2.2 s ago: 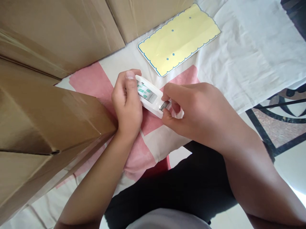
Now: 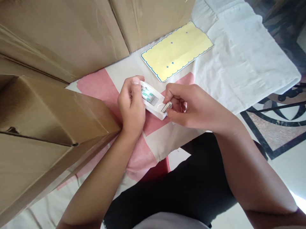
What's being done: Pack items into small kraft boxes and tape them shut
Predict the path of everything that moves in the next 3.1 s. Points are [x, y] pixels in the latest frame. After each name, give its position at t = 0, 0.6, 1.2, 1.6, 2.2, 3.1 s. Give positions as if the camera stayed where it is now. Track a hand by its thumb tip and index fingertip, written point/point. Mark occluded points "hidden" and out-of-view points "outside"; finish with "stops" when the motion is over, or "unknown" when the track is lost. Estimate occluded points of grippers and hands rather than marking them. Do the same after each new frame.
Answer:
right hand: [170, 113]/[168, 110] [171, 114]/[169, 110] [172, 110]/[168, 107] [171, 117]/[169, 97] [176, 117]/[167, 102] [178, 117]/[176, 107]

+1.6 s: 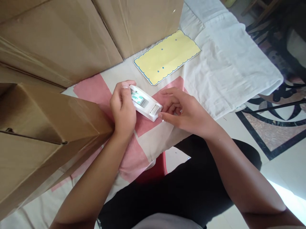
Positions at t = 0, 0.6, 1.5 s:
right hand: [159, 118]/[158, 99] [164, 118]/[156, 104] [167, 118]/[164, 109]

